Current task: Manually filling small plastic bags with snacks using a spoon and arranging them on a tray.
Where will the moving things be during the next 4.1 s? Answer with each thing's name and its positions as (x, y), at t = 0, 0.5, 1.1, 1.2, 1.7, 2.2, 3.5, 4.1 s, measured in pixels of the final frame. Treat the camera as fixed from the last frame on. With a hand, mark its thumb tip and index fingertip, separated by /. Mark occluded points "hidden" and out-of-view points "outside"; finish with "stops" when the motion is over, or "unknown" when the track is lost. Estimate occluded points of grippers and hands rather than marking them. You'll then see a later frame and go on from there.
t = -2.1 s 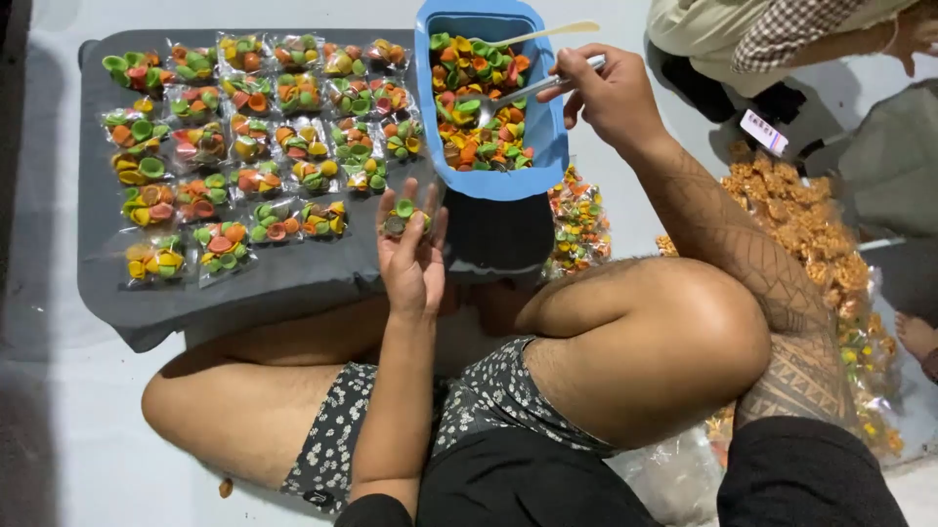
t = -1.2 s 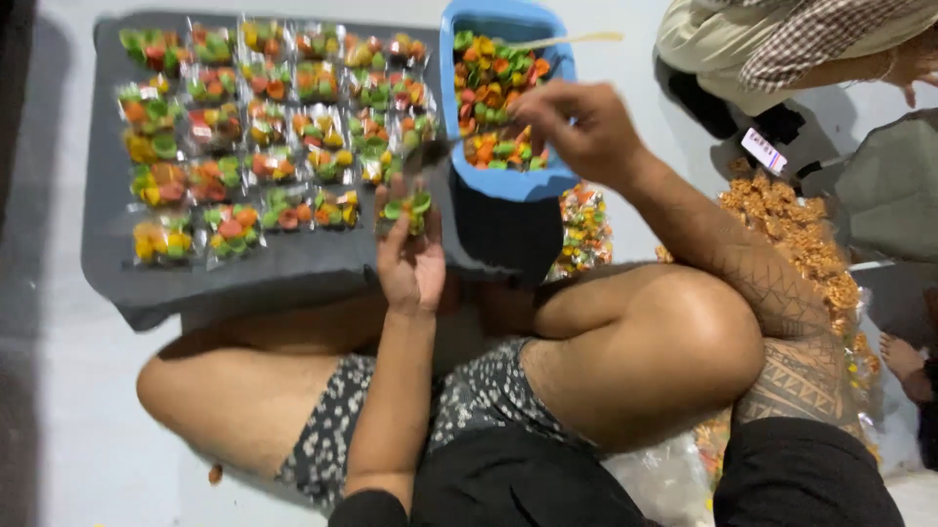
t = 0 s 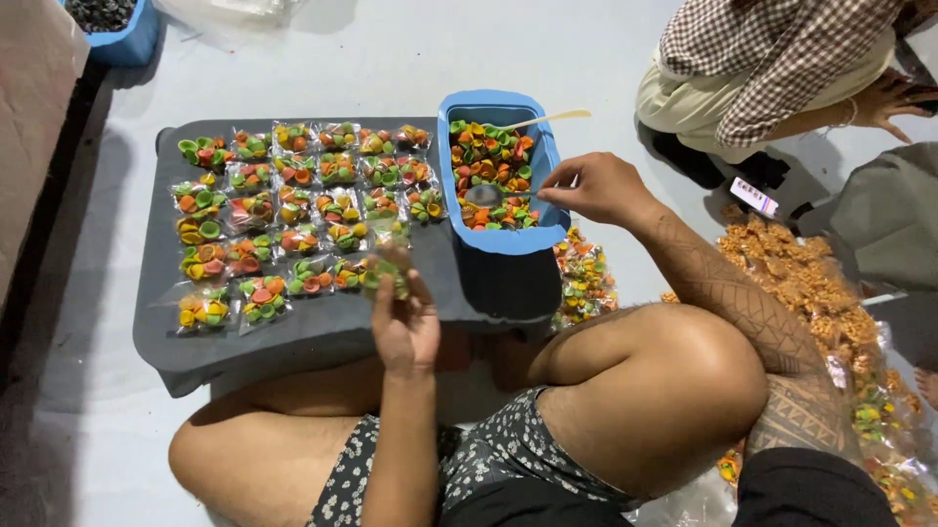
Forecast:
metal spoon: (516, 196) (538, 204) stops
small clear plastic snack bag: (387, 269) (412, 236) (448, 253) (451, 254) (438, 261) (426, 250) (421, 279) (459, 267)
left hand: (379, 272)/(371, 261) (416, 225)/(403, 228) (445, 255)/(447, 246) (438, 255)/(442, 247) (405, 258)/(431, 246) (443, 264)/(413, 234) (414, 268)/(426, 259) (466, 273)/(457, 256)
right hand: (551, 192)/(550, 187) (439, 252)/(420, 211) (451, 241)/(454, 240) (454, 240)/(455, 240) (449, 240)/(446, 245) (444, 251)/(431, 214) (454, 298)/(441, 296) (495, 262)/(492, 247)

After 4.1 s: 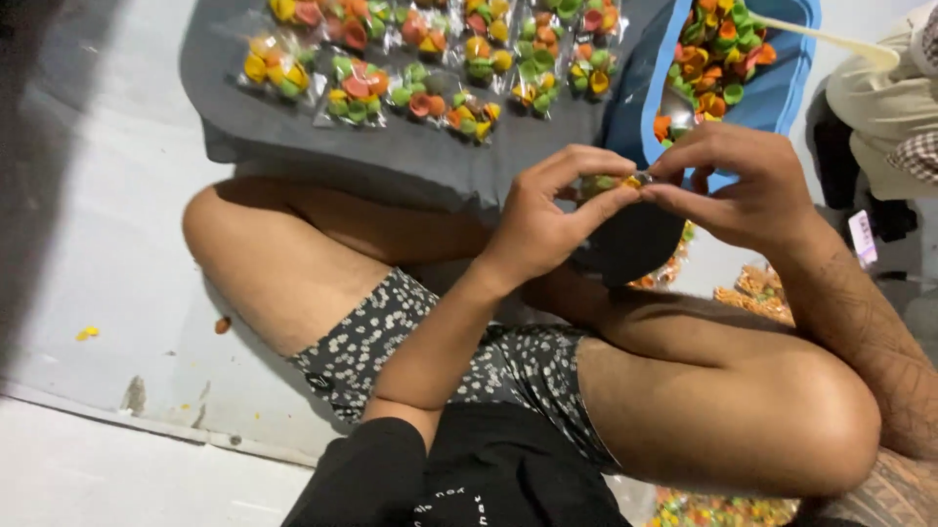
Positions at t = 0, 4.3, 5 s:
small clear plastic snack bag: (613, 184) (507, 137) (507, 137)
small clear plastic snack bag: hidden outside (707, 155)
left hand: (629, 199)/(631, 173) (398, 199)/(398, 187) (652, 196)/(670, 174)
right hand: (650, 197)/(663, 178) outside (697, 210)/(721, 208)

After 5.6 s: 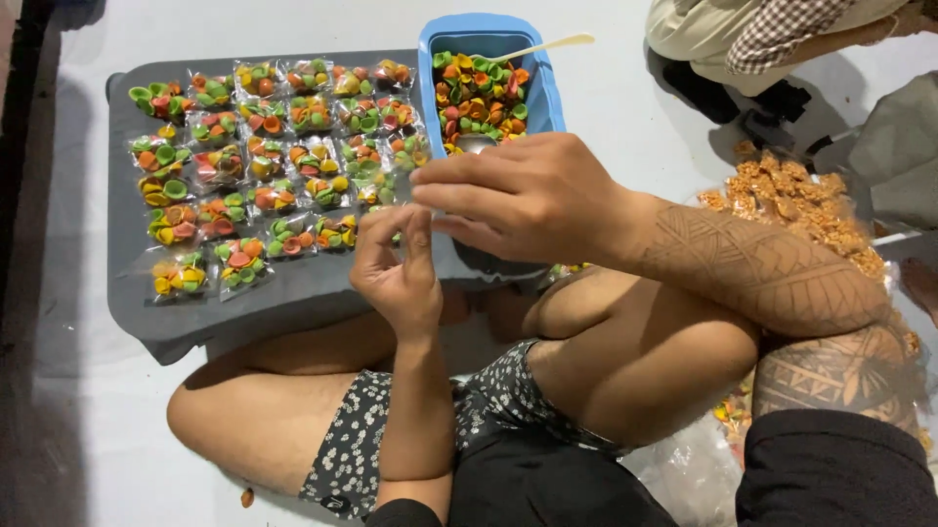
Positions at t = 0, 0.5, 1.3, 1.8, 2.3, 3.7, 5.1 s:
small clear plastic snack bag: (407, 190) (444, 160) (415, 204) (424, 205) (431, 211) (441, 211) (412, 218)
left hand: (427, 217)/(420, 213) (425, 206)/(418, 186) (416, 218)/(411, 174) (428, 217)/(421, 167) (440, 209)/(420, 163) (441, 215)/(432, 187) (429, 229)/(407, 203)
right hand: (435, 210)/(425, 193) (454, 185)/(445, 185) (450, 219)/(413, 212) (445, 214)/(428, 225) (451, 235)/(424, 235) (542, 156)/(535, 122) (556, 161)/(573, 132)

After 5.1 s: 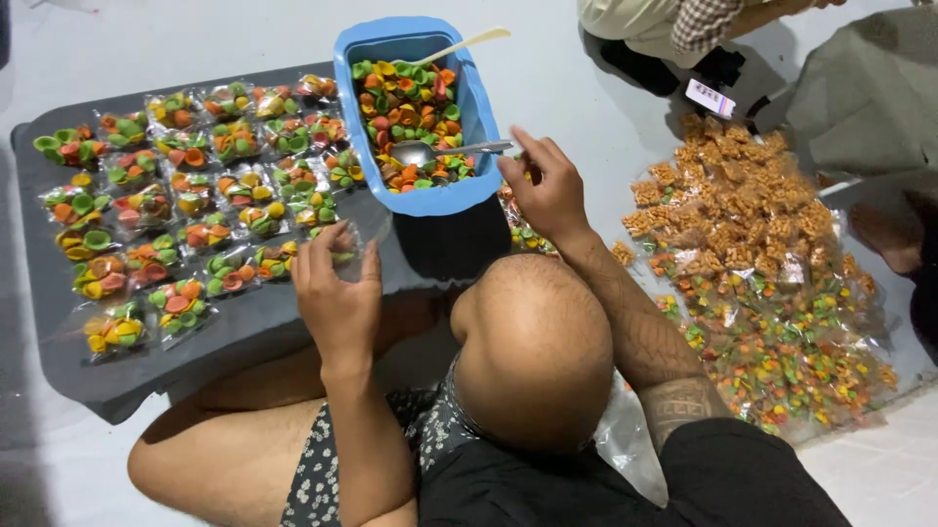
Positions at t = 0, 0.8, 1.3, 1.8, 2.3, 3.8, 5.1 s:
metal spoon: (447, 151) (435, 148) (460, 147) (468, 148) (467, 133) (454, 128) (443, 110)
left hand: (376, 249)/(348, 226) (378, 252)/(350, 227) (383, 251)/(354, 228) (387, 252)/(359, 230) (387, 252)/(358, 228) (363, 252)/(334, 230) (352, 248)/(331, 225)
right hand: (498, 162)/(511, 130) (441, 145)/(442, 132) (476, 148)/(473, 138) (483, 136)/(481, 143) (473, 126)/(472, 130) (485, 111)/(483, 110) (504, 113)/(492, 102)

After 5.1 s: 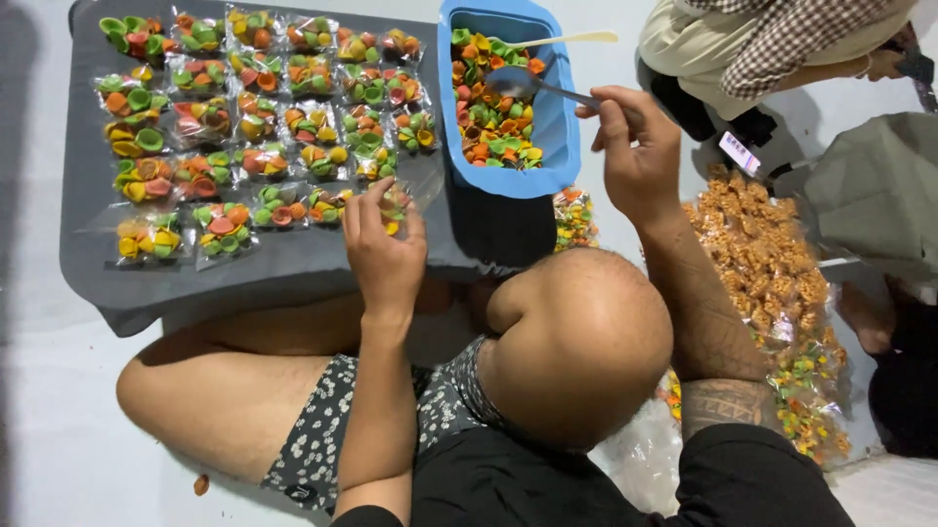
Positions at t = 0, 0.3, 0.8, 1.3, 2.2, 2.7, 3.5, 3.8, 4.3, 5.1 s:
metal spoon: (551, 89) (549, 99) (540, 110) (533, 121) (530, 116) (545, 101) (533, 116) (534, 116) (535, 117) (522, 119)
small clear plastic snack bag: (397, 209) (396, 211) (402, 209) (407, 213) (413, 214) stops
left hand: (406, 209)/(394, 180) (416, 218)/(399, 182) (422, 221)/(381, 170) (430, 225)/(394, 177) stops
right hand: (603, 108)/(593, 94) (564, 115)/(555, 104) (568, 113)/(559, 114) (565, 123)/(553, 126) (551, 112)/(547, 114) (564, 103)/(561, 103) (565, 102)/(552, 113) (564, 102)/(556, 114) (558, 105)/(548, 115) (554, 106)/(544, 113)

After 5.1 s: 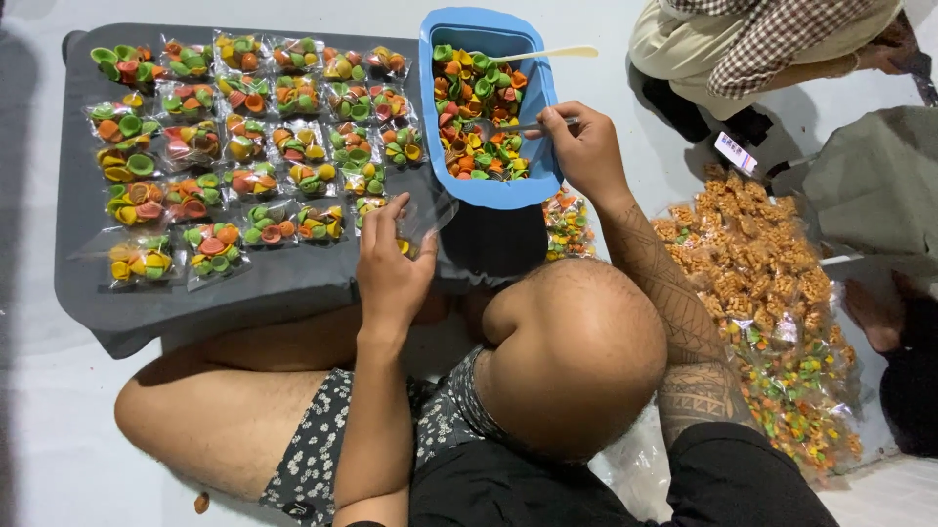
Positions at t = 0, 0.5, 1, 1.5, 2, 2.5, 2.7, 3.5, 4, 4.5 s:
metal spoon: (517, 127) (519, 117) (525, 121) (534, 131) (492, 170) (527, 105) (558, 137) (525, 116) (517, 131) (521, 124)
small clear plastic snack bag: (416, 222) (417, 224) (414, 226) (409, 223) (409, 218) (378, 230) (372, 233) (352, 235) (344, 228) (320, 226)
left hand: (427, 240)/(407, 197) (429, 240)/(409, 199) (430, 245)/(405, 198) (415, 235)/(397, 195) (409, 224)/(390, 192) (410, 228)/(386, 201) (399, 232)/(380, 201) (383, 235)/(347, 196) (389, 230)/(325, 188) (350, 239)/(317, 193)
right hand: (547, 114)/(538, 121) (552, 104)/(545, 110) (560, 104)/(547, 113) (579, 107)/(566, 120) (521, 142)/(513, 146) (596, 119)/(590, 108) (568, 148)/(567, 138) (551, 120)/(547, 110) (525, 133)/(522, 123) (542, 117)/(544, 118)

